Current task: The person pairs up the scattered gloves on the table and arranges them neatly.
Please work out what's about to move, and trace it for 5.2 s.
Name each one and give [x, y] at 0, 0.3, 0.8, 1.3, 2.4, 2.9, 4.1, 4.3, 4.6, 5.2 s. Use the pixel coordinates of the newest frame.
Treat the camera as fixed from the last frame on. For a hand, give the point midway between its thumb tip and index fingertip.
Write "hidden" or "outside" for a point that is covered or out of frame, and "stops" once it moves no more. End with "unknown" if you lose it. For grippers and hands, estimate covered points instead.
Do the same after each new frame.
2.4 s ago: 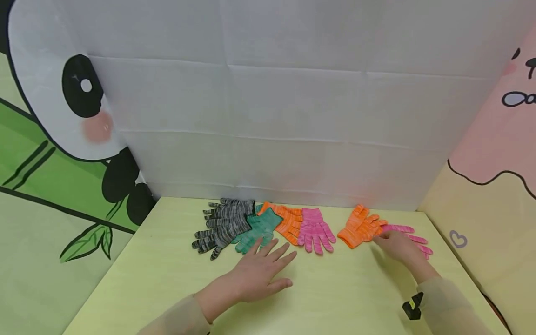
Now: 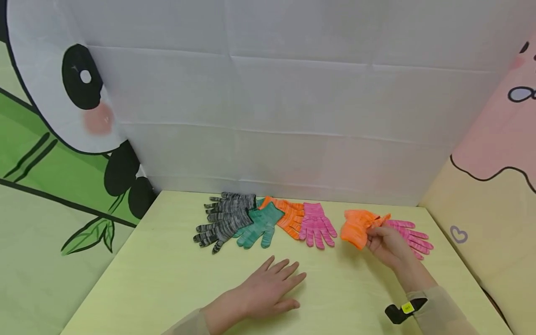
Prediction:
orange knit glove: [358, 226] [348, 235] [342, 243] [350, 253] [372, 276] stops
left hand: [295, 287] [289, 290] [283, 288] [290, 290] [293, 293] [297, 296] [289, 283] [286, 274] [280, 250] [269, 218]
right hand: [357, 224] [347, 235] [345, 242] [346, 248] [380, 258] [350, 274] [373, 282] stops

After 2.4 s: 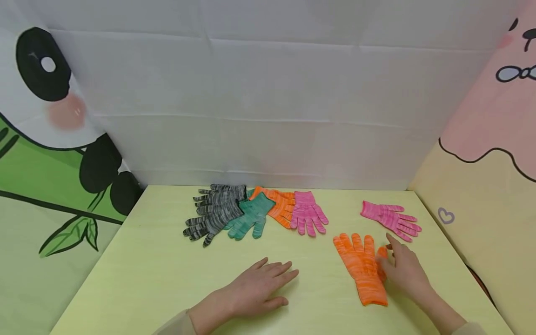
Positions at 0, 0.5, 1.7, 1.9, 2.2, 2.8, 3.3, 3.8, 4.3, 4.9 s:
left hand: [286, 285] [290, 288] [281, 275] [278, 265] [271, 242] [259, 211] [253, 198] [263, 196] [269, 193] [272, 191]
right hand: [370, 246] [342, 262] [364, 269] [365, 269] [367, 268] [368, 270] stops

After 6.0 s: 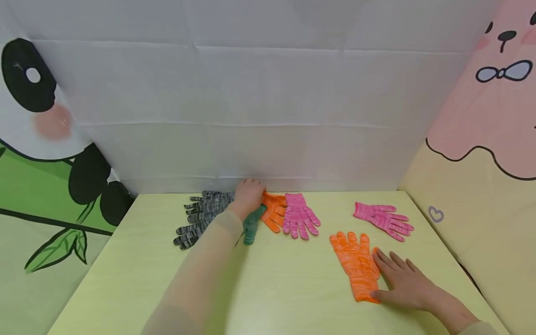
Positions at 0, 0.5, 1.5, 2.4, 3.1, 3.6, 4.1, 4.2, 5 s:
orange knit glove: [272, 207] [266, 193] [266, 177] [290, 233] [293, 267] [288, 270] [291, 270] [292, 270] [298, 270]
left hand: [257, 194] [249, 183] [249, 168] [268, 215] [270, 255] [272, 262] [286, 282] [288, 282] [294, 282]

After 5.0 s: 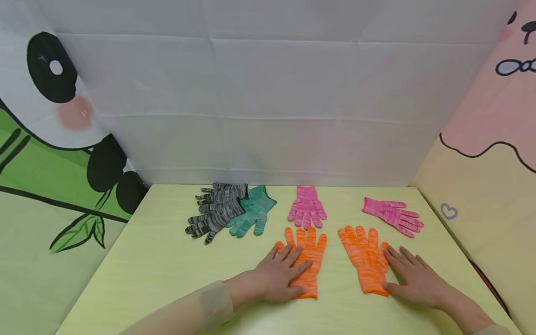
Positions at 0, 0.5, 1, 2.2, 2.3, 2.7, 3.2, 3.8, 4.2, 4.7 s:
orange knit glove: [307, 262] [303, 263] [296, 261] [279, 260] [278, 256] [273, 228] [292, 257] [298, 249] [301, 261] [307, 263]
left hand: [302, 273] [273, 257] [268, 258] [267, 249] [267, 244] [265, 231] [292, 263] [289, 265] [293, 277] [303, 277]

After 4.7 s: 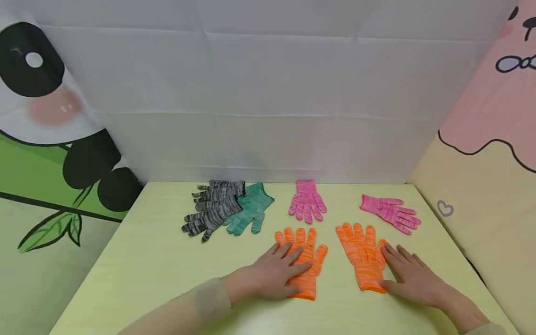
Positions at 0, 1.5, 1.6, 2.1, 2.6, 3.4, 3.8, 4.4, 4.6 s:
orange knit glove: [304, 262] [310, 258] [308, 258] [301, 258] [299, 256] [306, 255] [328, 244] [366, 247] [370, 248]
left hand: [300, 275] [285, 255] [285, 255] [283, 249] [287, 246] [293, 244] [315, 236] [350, 239] [355, 239]

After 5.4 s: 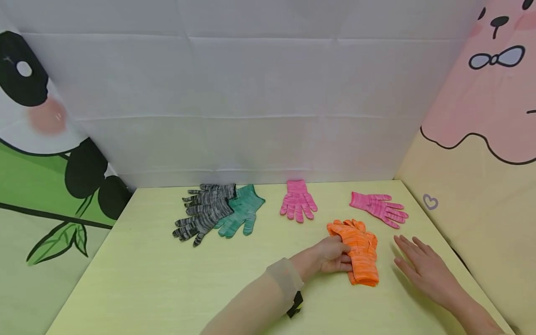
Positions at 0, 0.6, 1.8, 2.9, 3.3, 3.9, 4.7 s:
left hand: [340, 241] [325, 230] [343, 275] unknown
right hand: [385, 247] [385, 248] [365, 243] [361, 235] [363, 237] [365, 228] [352, 217]

